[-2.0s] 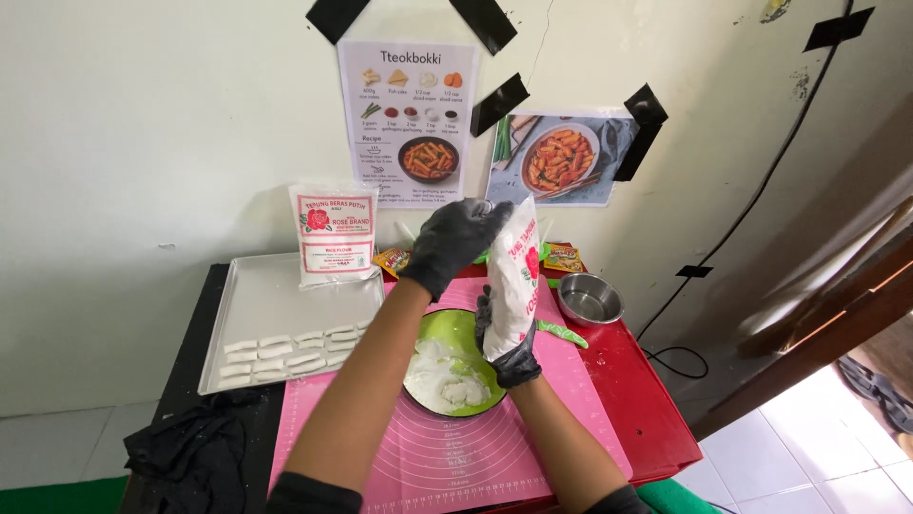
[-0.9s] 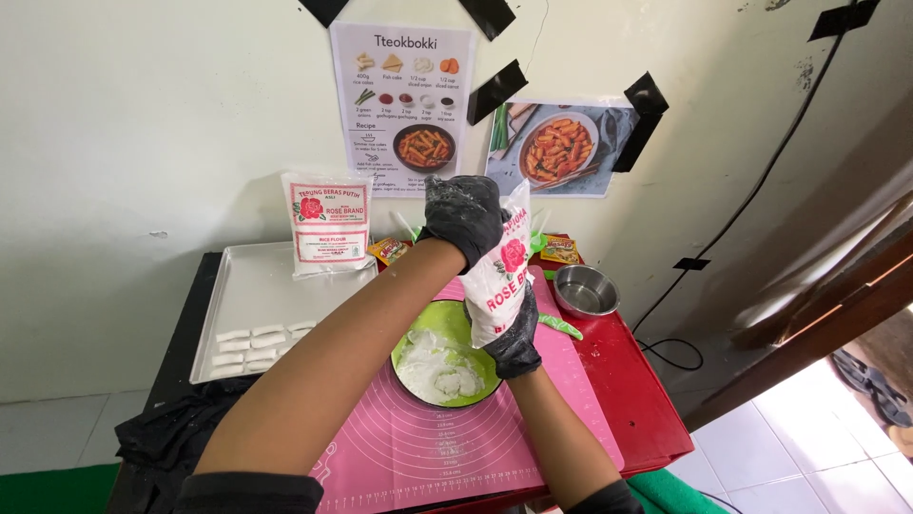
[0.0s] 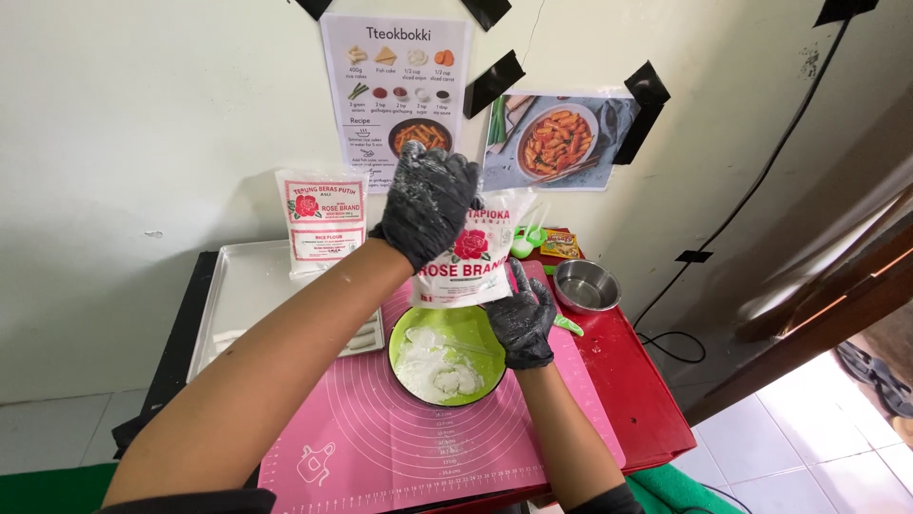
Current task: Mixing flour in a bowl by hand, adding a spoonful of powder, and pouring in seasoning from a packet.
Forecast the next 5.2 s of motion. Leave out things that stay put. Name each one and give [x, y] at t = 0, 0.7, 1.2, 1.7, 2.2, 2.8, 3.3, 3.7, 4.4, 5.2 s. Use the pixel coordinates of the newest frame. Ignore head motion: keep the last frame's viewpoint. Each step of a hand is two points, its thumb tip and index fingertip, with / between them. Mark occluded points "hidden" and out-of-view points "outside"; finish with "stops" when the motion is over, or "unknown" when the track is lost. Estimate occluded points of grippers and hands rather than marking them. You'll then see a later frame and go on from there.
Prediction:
tapioca flour bag: [471, 253] [365, 243] [257, 233] [247, 231] [256, 232] [243, 228] [231, 224] stops
clear plastic spoon: [461, 344] [461, 344] [461, 344] [461, 344] [461, 344] [461, 344] [461, 344] [439, 339] [444, 338] [456, 326]
left hand: [467, 185]/[473, 167] [341, 186]/[348, 155] [245, 192]/[239, 167] [230, 188]/[228, 181] [232, 199]/[229, 181] [221, 204]/[231, 180] [344, 297]/[332, 295] [394, 355]/[383, 329] [385, 359]/[377, 332] [392, 363]/[386, 335]
right hand: [535, 283]/[518, 265] [555, 275]/[530, 254] [556, 277]/[532, 255] [544, 272]/[518, 252] [523, 276]/[496, 254] [458, 305]/[454, 295] [452, 347]/[453, 323] [455, 330]/[448, 337] [465, 343]/[457, 337] [477, 332]/[472, 323]

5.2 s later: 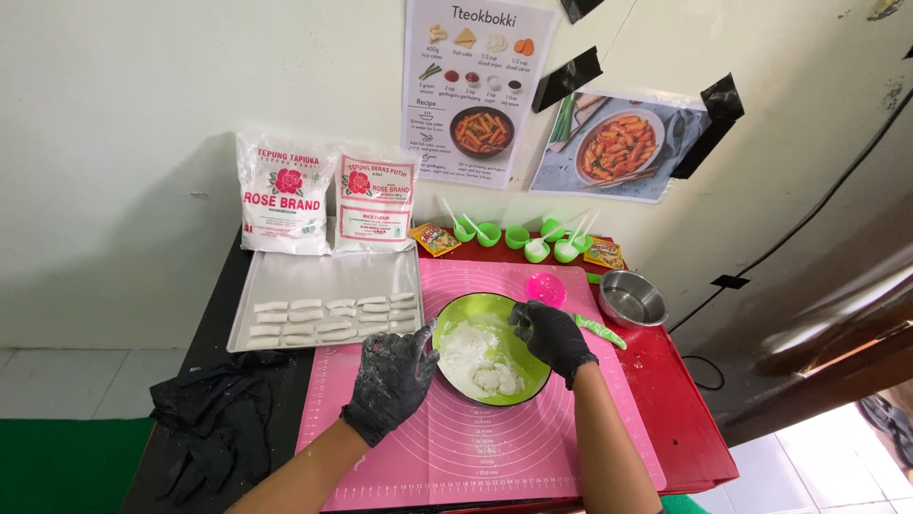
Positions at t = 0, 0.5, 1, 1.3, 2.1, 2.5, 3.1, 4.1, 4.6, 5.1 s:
clear plastic spoon: [496, 323] [494, 325] [494, 314] [507, 302] [503, 303] [493, 311] [473, 332] [472, 329] [479, 313] [470, 327]
left hand: [435, 352]/[434, 323] [438, 361]/[434, 329] [440, 358]/[426, 332] [441, 358]/[424, 331] [447, 364]/[424, 331] stops
right hand: [518, 331]/[513, 321] [518, 332]/[511, 322] [514, 320]/[513, 312] [530, 316]/[530, 309] [524, 316]/[524, 308] [511, 318]/[512, 309] [495, 333]/[486, 318] [492, 332]/[482, 328] [502, 323]/[497, 311] [497, 337]/[486, 320]

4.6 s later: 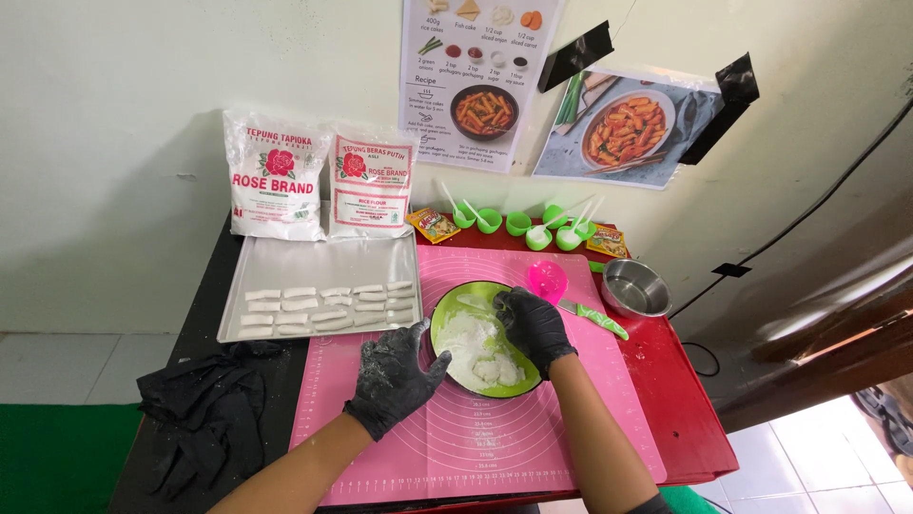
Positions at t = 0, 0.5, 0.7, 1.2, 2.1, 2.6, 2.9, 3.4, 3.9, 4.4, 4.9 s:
clear plastic spoon: [479, 304] [470, 318] [469, 324] [502, 293] [504, 289] [527, 315] [529, 306] [506, 309] [478, 321] [465, 344] [503, 318]
left hand: [447, 357]/[422, 321] [448, 358]/[423, 322] [448, 358]/[423, 322] [449, 358]/[424, 322] [450, 358]/[424, 321] [450, 357]/[425, 322] [451, 357]/[426, 326] [453, 351]/[433, 344] [437, 347]/[425, 320] [428, 348]/[413, 333] [432, 351]/[423, 335]
right hand: [502, 313]/[496, 301] [496, 327]/[485, 310] [489, 330]/[479, 323] [525, 300]/[520, 292] [529, 296]/[525, 287] [545, 317]/[543, 311] [549, 312]/[552, 306] [523, 320]/[522, 306] [499, 323]/[499, 317] [484, 357]/[489, 343] [522, 326]/[530, 322]

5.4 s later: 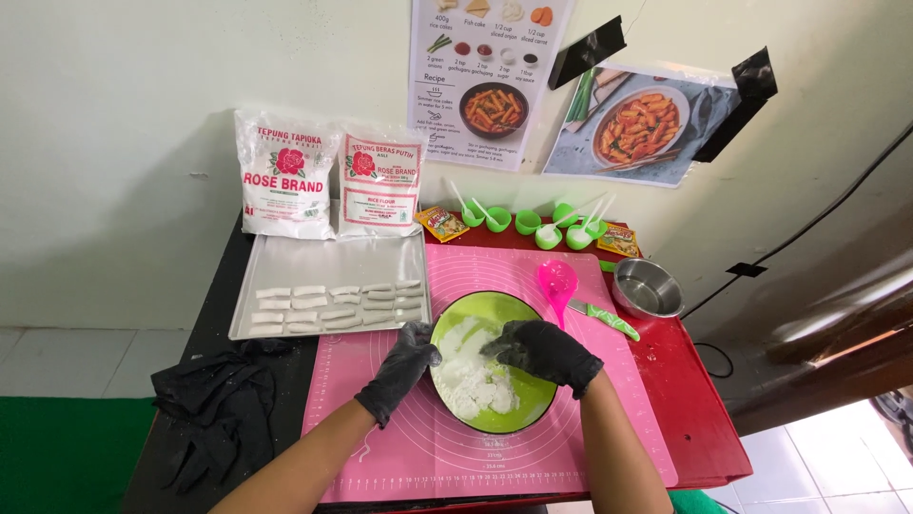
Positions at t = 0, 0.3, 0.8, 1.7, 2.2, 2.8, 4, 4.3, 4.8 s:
clear plastic spoon: [475, 347] [488, 353] [496, 313] [504, 329] [522, 339] stops
right hand: [490, 359]/[490, 345] [506, 358]/[502, 349] [523, 318]/[521, 311] [526, 326]/[523, 314] [614, 260]/[604, 244] [564, 224]/[579, 209] [573, 207]/[577, 213] [576, 210]/[578, 217] [577, 214]/[571, 220]

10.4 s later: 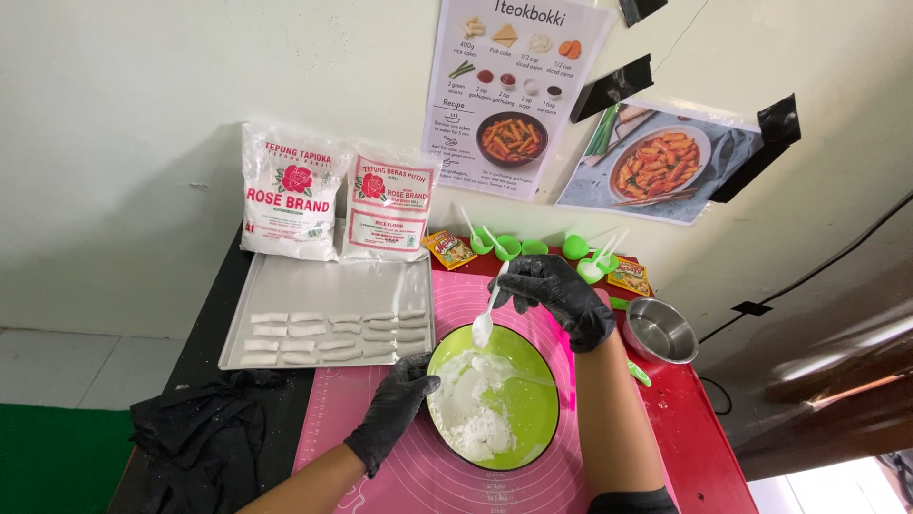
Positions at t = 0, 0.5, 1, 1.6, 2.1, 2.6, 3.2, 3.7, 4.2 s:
white plastic spoon: [491, 304] [487, 306] [481, 314] [471, 338] [559, 256] [574, 249] [569, 252] stops
right hand: [501, 278]/[498, 297] [493, 283]/[491, 303] [487, 291]/[487, 309] [483, 317]/[477, 318] [578, 256]/[574, 258] [580, 239]/[584, 237] [570, 247]/[576, 246] [565, 248]/[572, 248] [579, 256]/[577, 244]

